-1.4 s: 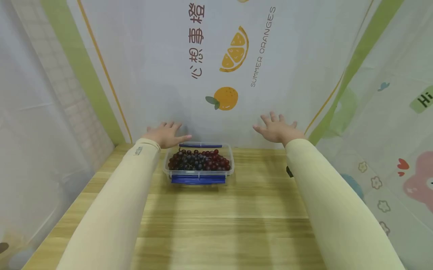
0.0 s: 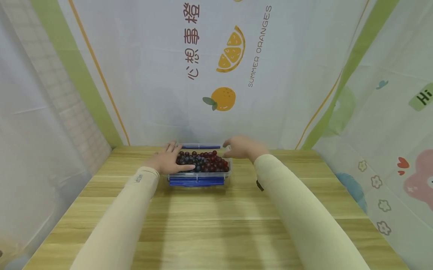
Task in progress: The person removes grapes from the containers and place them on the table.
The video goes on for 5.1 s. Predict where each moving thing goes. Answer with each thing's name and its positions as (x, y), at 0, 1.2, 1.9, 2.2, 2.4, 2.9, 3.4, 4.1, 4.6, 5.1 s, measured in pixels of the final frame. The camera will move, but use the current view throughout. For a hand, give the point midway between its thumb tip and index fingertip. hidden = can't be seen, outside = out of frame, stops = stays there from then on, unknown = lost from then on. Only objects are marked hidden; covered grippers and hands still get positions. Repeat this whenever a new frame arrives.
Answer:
left hand: (184, 154) (185, 153) (173, 159) stops
right hand: (219, 153) (206, 166) (207, 165) (206, 167) (206, 167) (206, 168) stops

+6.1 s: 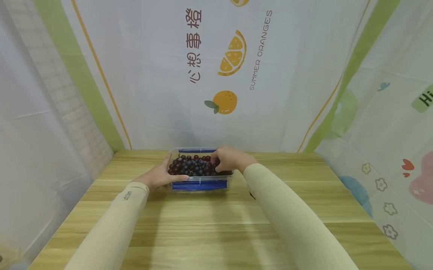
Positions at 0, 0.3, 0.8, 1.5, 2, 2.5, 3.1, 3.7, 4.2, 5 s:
bunch of red grapes: (214, 167) (215, 166) (216, 165) (217, 161) (218, 156) (218, 154) (218, 153) (223, 151) (228, 150) (236, 148)
right hand: (211, 169) (211, 168) (210, 162) (212, 156) (212, 151) (212, 148) (213, 146) (218, 144) (224, 143) (234, 141)

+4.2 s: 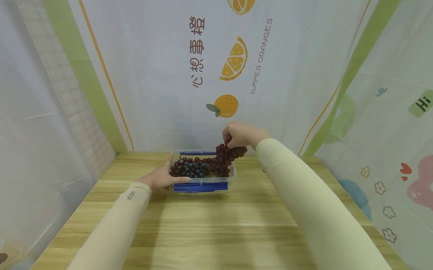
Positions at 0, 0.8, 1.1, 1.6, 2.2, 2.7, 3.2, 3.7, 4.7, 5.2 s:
bunch of red grapes: (229, 153) (237, 151) (243, 151) (249, 152) (253, 154) (253, 157) (252, 160) (252, 162) (253, 168) (253, 170)
right hand: (225, 146) (234, 144) (241, 143) (248, 144) (253, 146) (252, 150) (251, 152) (250, 153) (251, 160) (252, 163)

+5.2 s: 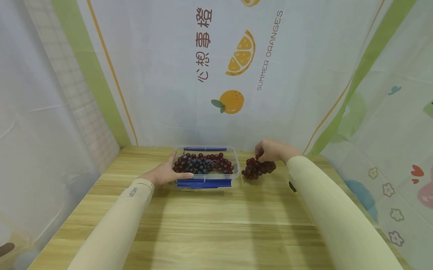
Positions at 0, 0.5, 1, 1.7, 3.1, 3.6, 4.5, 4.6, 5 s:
bunch of red grapes: (258, 168) (258, 170) (261, 174) (262, 173) stops
right hand: (256, 161) (257, 163) (260, 168) (258, 167) (249, 153) (231, 150) (199, 159) (197, 158) (190, 161)

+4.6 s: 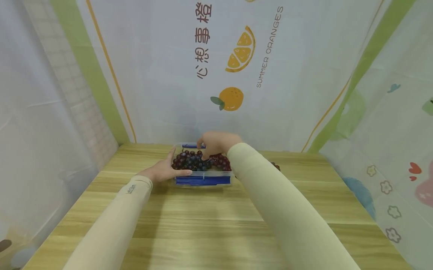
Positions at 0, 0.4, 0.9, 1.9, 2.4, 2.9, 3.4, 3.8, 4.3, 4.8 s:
bunch of black grapes: (198, 163) (198, 163) (198, 163) (198, 163) (197, 165) (200, 165) (200, 165) (204, 162) (210, 155) (220, 146)
right hand: (196, 155) (188, 159) (184, 166) (189, 168) (192, 168) (192, 165) (191, 164) (196, 158) (204, 146) (212, 138)

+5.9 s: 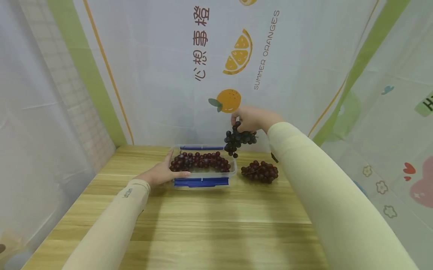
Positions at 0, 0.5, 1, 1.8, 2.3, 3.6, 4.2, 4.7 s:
bunch of black grapes: (239, 138) (251, 138) (266, 139) (280, 143) (288, 145) (302, 157) (299, 165) (298, 169)
right hand: (234, 129) (247, 127) (262, 129) (277, 132) (283, 135) (298, 148) (296, 157) (296, 161)

